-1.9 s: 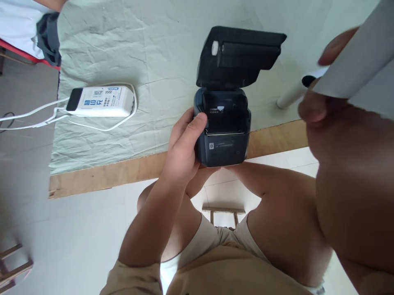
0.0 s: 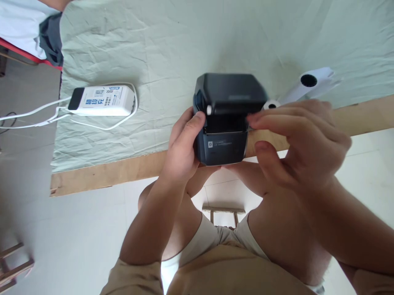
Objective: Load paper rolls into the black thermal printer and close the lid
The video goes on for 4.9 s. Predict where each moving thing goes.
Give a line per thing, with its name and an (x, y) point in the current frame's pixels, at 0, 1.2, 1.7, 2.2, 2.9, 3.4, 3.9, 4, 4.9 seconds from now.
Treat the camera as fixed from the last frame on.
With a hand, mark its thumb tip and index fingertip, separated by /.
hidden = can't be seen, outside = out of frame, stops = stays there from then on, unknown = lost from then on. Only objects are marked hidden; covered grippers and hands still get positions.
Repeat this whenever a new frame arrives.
thin white paper roll with wide black core: (300, 88) (300, 87) (295, 91) (300, 87) (298, 77) (226, 113) (225, 125) stops
left hand: (200, 104)/(215, 117) (206, 108)/(217, 112) (208, 107)/(217, 108) (206, 108)/(217, 109) (208, 109)/(216, 113) (209, 110)/(216, 111) (213, 117)/(216, 114) (215, 118)/(216, 115) (227, 136)/(218, 114)
right hand: (255, 141)/(248, 135) (284, 102)/(301, 79) (284, 107)/(292, 75) (288, 105)/(296, 70) (277, 106)/(301, 29) (243, 105)/(235, 114) (236, 142)/(234, 154) (232, 146)/(233, 156) (284, 103)/(295, 51)

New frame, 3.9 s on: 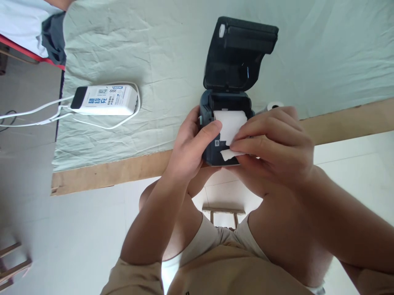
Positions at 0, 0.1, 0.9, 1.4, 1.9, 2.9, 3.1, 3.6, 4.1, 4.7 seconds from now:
black thermal printer: (227, 116) (227, 116) (227, 120) (230, 124) (232, 124) (230, 116) stops
thin white paper roll with wide black core: (230, 125) (230, 124) (232, 126) (236, 152) (241, 149) (232, 119) (230, 119) (237, 116) (352, 61) (304, 87)
left hand: (218, 117)/(220, 114) (220, 118)/(220, 115) (231, 136)/(222, 114) (227, 124)/(221, 112) (216, 105)/(227, 103) (199, 106)/(216, 118) (194, 102)/(212, 122) (192, 99)/(214, 122) (195, 96)/(221, 116) (195, 97)/(220, 116)
right hand: (240, 142)/(238, 154) (236, 146)/(238, 156) (290, 103)/(302, 52) (249, 121)/(251, 93) (249, 122)/(247, 95) (269, 83)/(256, 91) (241, 105)/(239, 107) (242, 118)/(227, 91) (355, 50)/(321, 59) (287, 105)/(301, 80)

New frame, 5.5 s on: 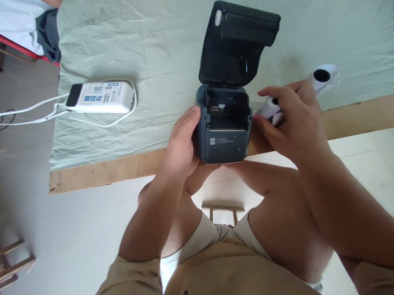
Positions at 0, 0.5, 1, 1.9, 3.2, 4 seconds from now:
black thermal printer: (224, 113) (222, 118) (221, 122) (221, 113) (224, 121) (225, 120)
white paper roll with narrow core: (268, 108) (236, 100) (230, 102) (225, 123) (231, 146) (230, 143)
left hand: (188, 96)/(217, 110) (202, 100)/(217, 115) (209, 101)/(217, 115) (226, 122)/(215, 110) (225, 111)/(218, 108) (215, 111)/(218, 110)
right hand: (254, 120)/(255, 94) (241, 106)/(229, 90) (238, 110)/(226, 111) (223, 162)/(224, 155) (240, 123)/(238, 79) (233, 119)/(232, 81)

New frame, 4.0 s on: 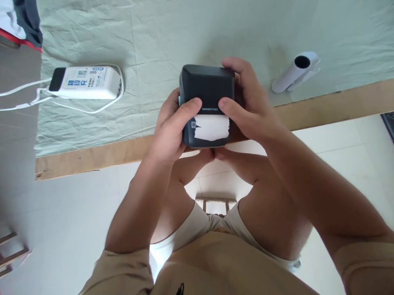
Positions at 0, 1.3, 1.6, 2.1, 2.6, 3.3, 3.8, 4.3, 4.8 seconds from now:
black thermal printer: (207, 105) (208, 104) (206, 106) (210, 106) (207, 103) (203, 96) (206, 99) (209, 103) (207, 92)
white paper roll with narrow core: (212, 127) (213, 130) (211, 134) (216, 135) (204, 113) (192, 72) (191, 75) (201, 111) (203, 85)
left hand: (196, 95)/(201, 95) (201, 94)/(202, 95) (201, 101)/(205, 99) (204, 99)/(206, 98) (202, 93)/(200, 93) (184, 93)/(192, 101) (171, 97)/(186, 97) (183, 87)/(192, 102) (175, 81)/(190, 95)
right hand: (213, 102)/(214, 66) (221, 104)/(217, 74) (216, 108)/(216, 76) (221, 103)/(216, 76) (215, 108)/(214, 74) (210, 109)/(203, 66) (211, 109)/(207, 67) (214, 118)/(216, 71) (227, 33)/(242, 27)

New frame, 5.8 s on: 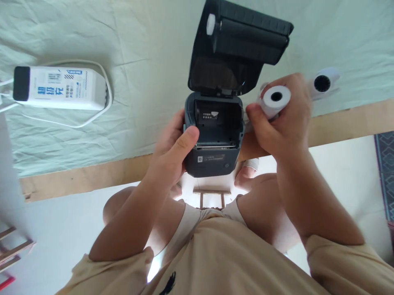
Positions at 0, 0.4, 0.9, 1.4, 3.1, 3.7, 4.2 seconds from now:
black thermal printer: (214, 123) (215, 121) (217, 124) (214, 129) (215, 122) (216, 133) (217, 135)
white paper roll with narrow core: (272, 102) (261, 103) stops
thin white paper roll with wide black core: (321, 85) (321, 85) (315, 89) (232, 118) (218, 134) (221, 156) (220, 161)
left hand: (198, 118)/(209, 118) (200, 118)/(209, 117) (201, 118)/(211, 118) (198, 119)/(206, 115) (216, 158)/(195, 98) (217, 158)/(193, 98) (217, 130)/(208, 116)
right hand: (248, 104)/(255, 97) (243, 116)/(249, 90) (294, 95)/(309, 74) (222, 125)/(220, 122) (238, 143)/(238, 135) (262, 126)/(276, 148) (225, 144)/(263, 146)

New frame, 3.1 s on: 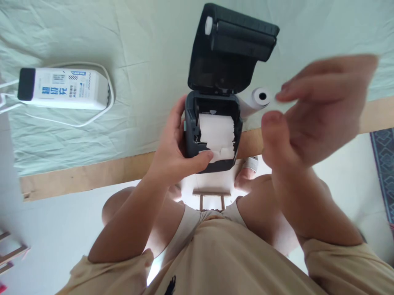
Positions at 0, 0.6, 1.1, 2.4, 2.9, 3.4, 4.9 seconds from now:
black thermal printer: (214, 119) (215, 129) (216, 131) (212, 115) stops
thin white paper roll with wide black core: (217, 130) (222, 151) (221, 156) (214, 120) (231, 126) (312, 75) (305, 73)
left hand: (215, 154)/(194, 96) (216, 153)/(192, 96) (216, 124)/(207, 113) (176, 103)/(197, 111) (193, 109)/(204, 123) (187, 111)/(204, 115) (175, 106)/(207, 114)
right hand: (236, 136)/(236, 130) (258, 119)/(273, 143) (223, 140)/(261, 142) (248, 108)/(266, 95) (237, 136)/(228, 115) (274, 84)/(299, 78) (249, 114)/(252, 91)

